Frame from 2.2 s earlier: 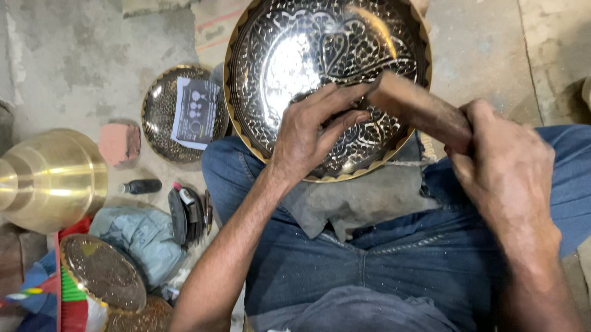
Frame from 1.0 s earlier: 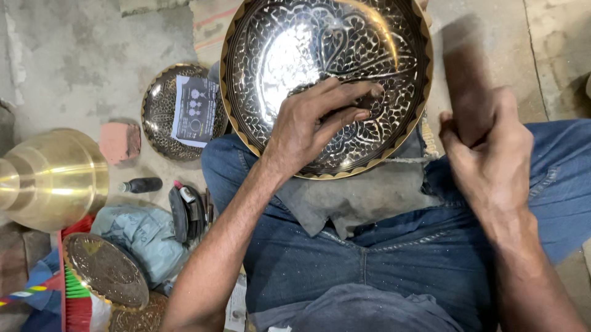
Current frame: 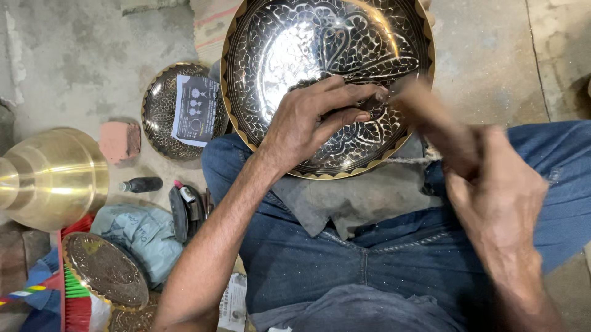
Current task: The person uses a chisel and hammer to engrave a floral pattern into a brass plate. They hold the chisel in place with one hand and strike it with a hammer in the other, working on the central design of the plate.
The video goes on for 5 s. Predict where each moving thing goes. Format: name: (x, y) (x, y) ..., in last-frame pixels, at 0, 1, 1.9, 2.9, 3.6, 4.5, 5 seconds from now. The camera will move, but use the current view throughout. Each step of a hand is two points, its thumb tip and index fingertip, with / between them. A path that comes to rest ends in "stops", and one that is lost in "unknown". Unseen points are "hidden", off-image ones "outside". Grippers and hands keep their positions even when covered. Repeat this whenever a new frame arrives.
wooden block mallet: (441, 131) (434, 140) (429, 139) (457, 50) (431, 72) (479, 42) (438, 80)
small metal chisel: (374, 101) (377, 102) (374, 107) (367, 67) (364, 72) (371, 68) (372, 70)
left hand: (363, 121)/(378, 92) (366, 122)/(380, 92) (362, 122)/(377, 96) (366, 87)/(368, 56) (366, 93)/(370, 60) stops
right hand: (459, 155)/(478, 136) (444, 178)/(462, 152) (444, 174)/(459, 151) (436, 94)/(472, 56) (454, 111)/(461, 65) (461, 93)/(493, 77) (466, 112)/(480, 95)

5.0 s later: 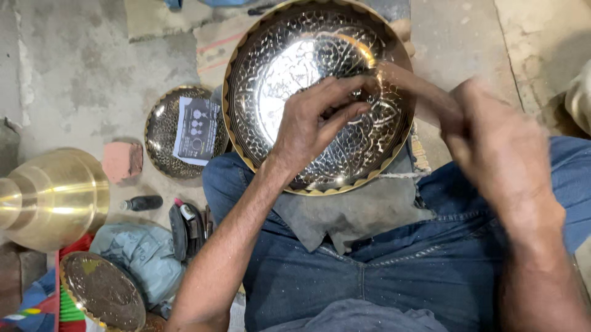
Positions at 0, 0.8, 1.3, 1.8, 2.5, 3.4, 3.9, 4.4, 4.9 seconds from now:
wooden block mallet: (427, 100) (454, 82) (421, 103) (412, 94) (412, 95) (416, 99) (430, 102) (461, 80) (423, 115)
small metal chisel: (365, 91) (369, 90) (356, 89) (348, 88) (349, 89) (352, 89) (360, 88) (361, 87) (361, 99)
left hand: (364, 112)/(366, 82) (365, 114)/(369, 82) (357, 109)/(361, 82) (351, 108)/(353, 80) (353, 108)/(356, 78) (357, 110)/(359, 78) (358, 109)/(361, 81) (360, 109)/(365, 81) (363, 119)/(368, 89)
right hand: (455, 129)/(466, 113) (457, 112)/(485, 91) (441, 137)/(449, 97) (440, 126)/(450, 94) (452, 128)/(458, 104) (444, 128)/(456, 105) (451, 134)/(466, 103) (444, 124)/(479, 110) (452, 153)/(460, 122)

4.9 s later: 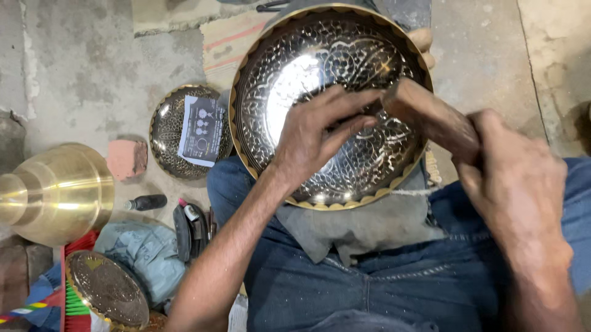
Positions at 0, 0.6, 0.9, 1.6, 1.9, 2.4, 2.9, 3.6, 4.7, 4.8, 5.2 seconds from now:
large engraved black and brass plate: (331, 107) (331, 107) (331, 107) (331, 107) (331, 107) (353, 113) (353, 107) stops
wooden block mallet: (436, 123) (457, 137) (441, 135) (438, 114) (435, 115) (458, 145) (470, 127) (431, 86) (453, 61) (425, 103) (421, 108)
small metal chisel: (372, 106) (356, 104) (363, 111) (363, 111) (364, 112) (321, 120) (360, 108) (358, 105) (358, 105) (351, 109) (351, 111)
left hand: (373, 127)/(380, 96) (358, 126)/(360, 100) (364, 135)/(367, 103) (361, 134)/(364, 103) (362, 134)/(365, 102) (323, 137)/(319, 115) (362, 126)/(356, 100) stops
right hand: (464, 163)/(475, 133) (465, 155)/(490, 130) (455, 160)/(464, 125) (458, 143)/(473, 109) (457, 150)/(472, 117) (432, 179)/(455, 166) (483, 181)/(514, 145) (460, 113)/(467, 79) (463, 112)/(492, 79) (468, 126)/(474, 101) (467, 136)/(480, 115)

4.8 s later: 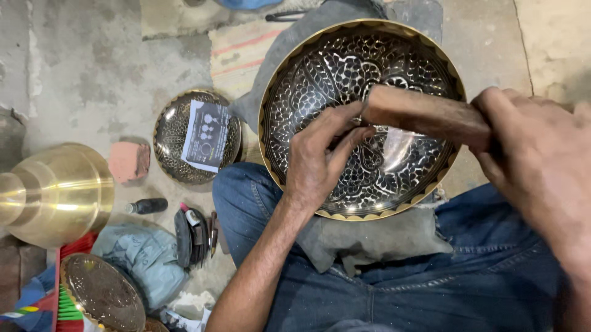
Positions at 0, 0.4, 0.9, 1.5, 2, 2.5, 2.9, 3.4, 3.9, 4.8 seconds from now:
wooden block mallet: (431, 117) (426, 121) (428, 125) (548, 99) (431, 135) (430, 138) (434, 137) (433, 134) (399, 119) (398, 95)
small metal chisel: (358, 121) (358, 123) (358, 124) (369, 117) (360, 125) (360, 126) (366, 123) (358, 121) (328, 137) (334, 130)
left hand: (367, 135)/(362, 108) (366, 137)/(365, 109) (369, 137)/(363, 110) (368, 138)/(366, 110) (370, 137)/(367, 106) (367, 140)/(365, 105) (369, 139)/(369, 109) (363, 140)/(362, 115) (341, 144)/(329, 123) (340, 143)/(330, 119)
right hand: (472, 142)/(480, 117) (471, 151)/(484, 131) (471, 155)/(479, 134) (474, 127)/(487, 114) (470, 170)/(475, 143) (462, 176)/(474, 150) (467, 176)/(484, 153) (461, 175)/(478, 141) (442, 142)/(445, 105) (454, 118)/(462, 93)

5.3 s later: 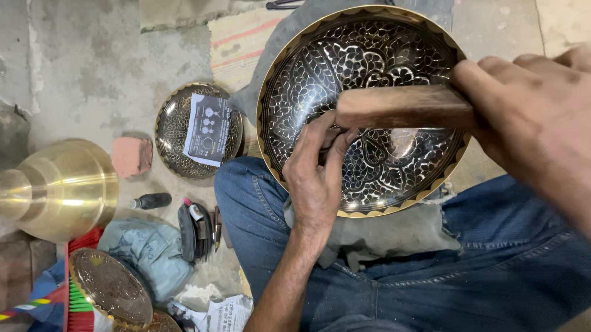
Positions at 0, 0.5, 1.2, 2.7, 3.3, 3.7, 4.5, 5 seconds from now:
wooden block mallet: (409, 107) (411, 91) (423, 78) (415, 108) (426, 128) (416, 308) (416, 308) (444, 256)
small metal chisel: (337, 130) (341, 124) (343, 124) (348, 127) (351, 129) (296, 144) (335, 138) (338, 138)
left hand: (346, 138)/(338, 114) (349, 136)/(338, 112) (349, 139)/(341, 114) (349, 143)/(344, 115) (352, 143)/(345, 116) (310, 154)/(294, 130) (344, 151)/(333, 129) (348, 144)/(338, 125)
right hand: (467, 112)/(471, 85) (456, 118)/(466, 87) (461, 130)/(473, 99) (456, 140)/(471, 109) (476, 159)/(486, 137) (442, 262)/(452, 207) (420, 269)/(423, 220) (466, 287)/(474, 250)

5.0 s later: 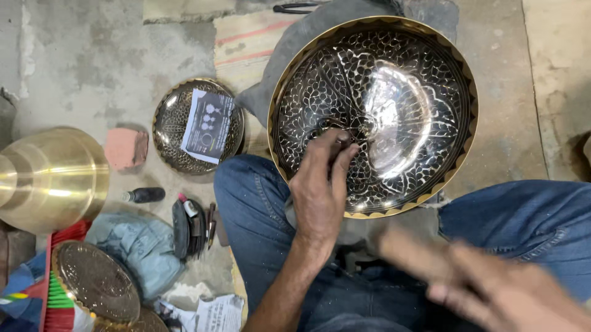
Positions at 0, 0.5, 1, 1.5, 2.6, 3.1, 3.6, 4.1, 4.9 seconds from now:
wooden block mallet: (432, 261) (410, 107) (414, 101) (419, 94) (417, 133) (417, 129) (417, 140) (425, 141) (444, 168)
small metal chisel: (340, 141) (339, 137) (336, 142) (335, 140) (337, 144) (340, 145) (339, 148) (344, 147) (377, 160)
left hand: (349, 148)/(340, 129) (346, 148)/(336, 129) (342, 151)/(335, 132) (343, 148)/(334, 130) (340, 152)/(336, 130) (346, 156)/(336, 133) (343, 156)/(336, 131) (344, 159)/(340, 137) (373, 175)/(383, 149)
right hand: (451, 292)/(459, 256) (462, 134)/(487, 67) (470, 125)/(476, 79) (469, 137)/(472, 104) (474, 148)/(475, 118) (475, 159)/(476, 129) (464, 154)/(468, 127) (481, 163)/(480, 136) (466, 208)/(479, 170)

